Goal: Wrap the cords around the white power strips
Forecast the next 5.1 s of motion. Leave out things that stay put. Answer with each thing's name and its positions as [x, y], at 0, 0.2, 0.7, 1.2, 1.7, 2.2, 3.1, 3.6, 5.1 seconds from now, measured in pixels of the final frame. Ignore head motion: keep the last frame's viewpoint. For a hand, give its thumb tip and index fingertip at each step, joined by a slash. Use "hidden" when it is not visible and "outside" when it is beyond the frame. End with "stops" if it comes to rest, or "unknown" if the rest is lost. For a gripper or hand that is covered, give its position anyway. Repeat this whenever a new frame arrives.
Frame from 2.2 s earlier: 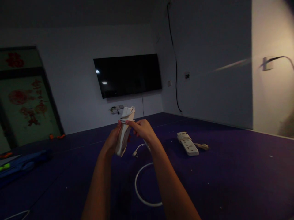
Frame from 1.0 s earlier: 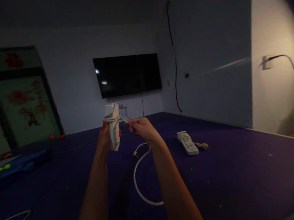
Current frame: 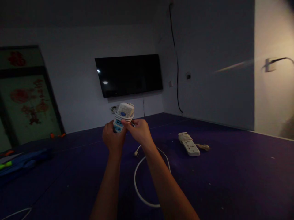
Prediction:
white power strip with blue sockets and cord: [122, 121] [124, 120] [127, 131] [128, 131] [128, 130] [129, 131] [121, 129] [123, 127] [132, 127]
left hand: [125, 123]/[118, 123] [129, 123]/[121, 122] [120, 120]/[131, 126] [119, 120]/[133, 127] [119, 119]/[132, 127] [126, 120]/[132, 126] [116, 119]/[125, 127] [120, 120]/[123, 124] [128, 118]/[137, 125]
right hand: [121, 122]/[126, 129] [125, 120]/[130, 129] [128, 121]/[134, 130] [130, 122]/[136, 130] [128, 120]/[134, 129] [130, 119]/[137, 130] [137, 120]/[135, 126] [130, 126]/[128, 131] [132, 118]/[139, 127]

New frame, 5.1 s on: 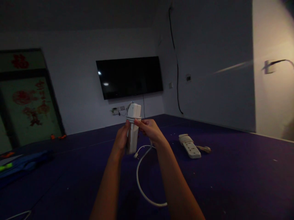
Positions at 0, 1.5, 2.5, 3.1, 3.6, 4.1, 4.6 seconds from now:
white power strip with blue sockets and cord: [133, 128] [122, 124] [130, 125] [132, 128] [132, 127] [129, 126] [123, 127]
left hand: [129, 120]/[138, 127] [124, 124]/[119, 129] [131, 127]/[127, 123] [129, 122]/[135, 131] [128, 121]/[135, 130] [124, 120]/[132, 131] [114, 120]/[130, 126]
right hand: [133, 120]/[139, 129] [132, 120]/[135, 134] [128, 121]/[135, 131] [132, 123]/[135, 130] [132, 121]/[135, 129] [142, 118]/[134, 126] [138, 117]/[132, 123]

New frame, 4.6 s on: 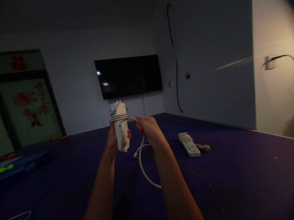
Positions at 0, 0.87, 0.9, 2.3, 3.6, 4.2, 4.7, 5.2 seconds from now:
white power strip with blue sockets and cord: [121, 126] [120, 121] [120, 121] [130, 126] [121, 126] [119, 124] [119, 122] [120, 121]
right hand: [135, 116]/[129, 122] [125, 130]/[121, 133] [124, 130]/[121, 133] [130, 117]/[136, 129] [136, 115]/[132, 125] [130, 127]/[126, 129] [128, 128]/[123, 126] [124, 126]/[123, 128]

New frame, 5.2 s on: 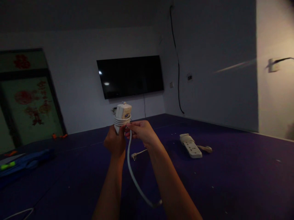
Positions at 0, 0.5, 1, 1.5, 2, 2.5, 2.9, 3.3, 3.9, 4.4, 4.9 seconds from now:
white power strip with blue sockets and cord: [122, 121] [128, 120] [130, 123] [130, 123] [120, 122] [120, 120] [122, 120] [130, 119] [129, 121] [127, 121] [121, 122]
left hand: [122, 124]/[118, 127] [130, 125]/[124, 125] [126, 122]/[131, 125] [126, 122]/[131, 125] [119, 121]/[120, 122] [121, 123]/[118, 122] [124, 125]/[114, 122] [132, 125]/[123, 119] [122, 121]/[122, 124] [119, 119]/[121, 126] [115, 119]/[118, 128]
right hand: [125, 126]/[125, 128] [125, 122]/[129, 127] [130, 121]/[131, 125] [130, 121]/[132, 125] [128, 128]/[129, 126] [128, 126]/[128, 127] [125, 125]/[127, 130] [131, 120]/[133, 129] [128, 122]/[130, 127] [129, 121]/[130, 127] [133, 123]/[133, 118]

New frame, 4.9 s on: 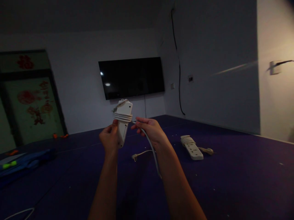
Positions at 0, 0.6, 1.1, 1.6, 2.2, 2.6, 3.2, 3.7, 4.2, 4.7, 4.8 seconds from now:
white power strip with blue sockets and cord: [123, 122] [125, 121] [126, 121] [122, 122] [126, 121] [134, 119] [140, 121] [134, 127] [130, 126] [124, 126] [123, 125]
left hand: [117, 119]/[120, 128] [119, 120]/[120, 124] [120, 121]/[120, 124] [118, 122]/[117, 125] [126, 127]/[119, 126] [131, 131]/[125, 126] [133, 121]/[130, 118] [135, 122]/[135, 129] [129, 122]/[129, 129] [116, 118]/[126, 127] [116, 118]/[126, 127]
right hand: [135, 123]/[135, 118] [131, 122]/[139, 112] [131, 120]/[139, 111] [134, 126]/[136, 113] [129, 128]/[134, 111] [128, 122]/[143, 111] [143, 115]/[143, 115] [139, 124]/[136, 119] [134, 124]/[136, 125] [140, 119]/[138, 125] [139, 119]/[138, 126]

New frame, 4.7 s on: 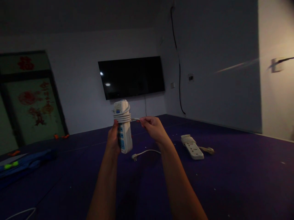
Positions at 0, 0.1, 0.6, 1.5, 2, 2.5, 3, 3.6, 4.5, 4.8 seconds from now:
white power strip with blue sockets and cord: [123, 126] [123, 125] [120, 123] [113, 125] [116, 122] [123, 121] [118, 123] [121, 121] [129, 117] [136, 114]
left hand: [116, 118]/[126, 127] [116, 118]/[126, 127] [120, 121]/[122, 128] [114, 124]/[114, 126] [118, 125]/[114, 124] unknown
right hand: [140, 119]/[138, 125] [138, 119]/[138, 126] [131, 128]/[127, 130] [124, 132]/[126, 140] [119, 134]/[121, 142] [127, 128]/[128, 137] [122, 139]/[127, 144] [121, 137]/[124, 142] [127, 120]/[134, 129] [137, 115]/[140, 125]

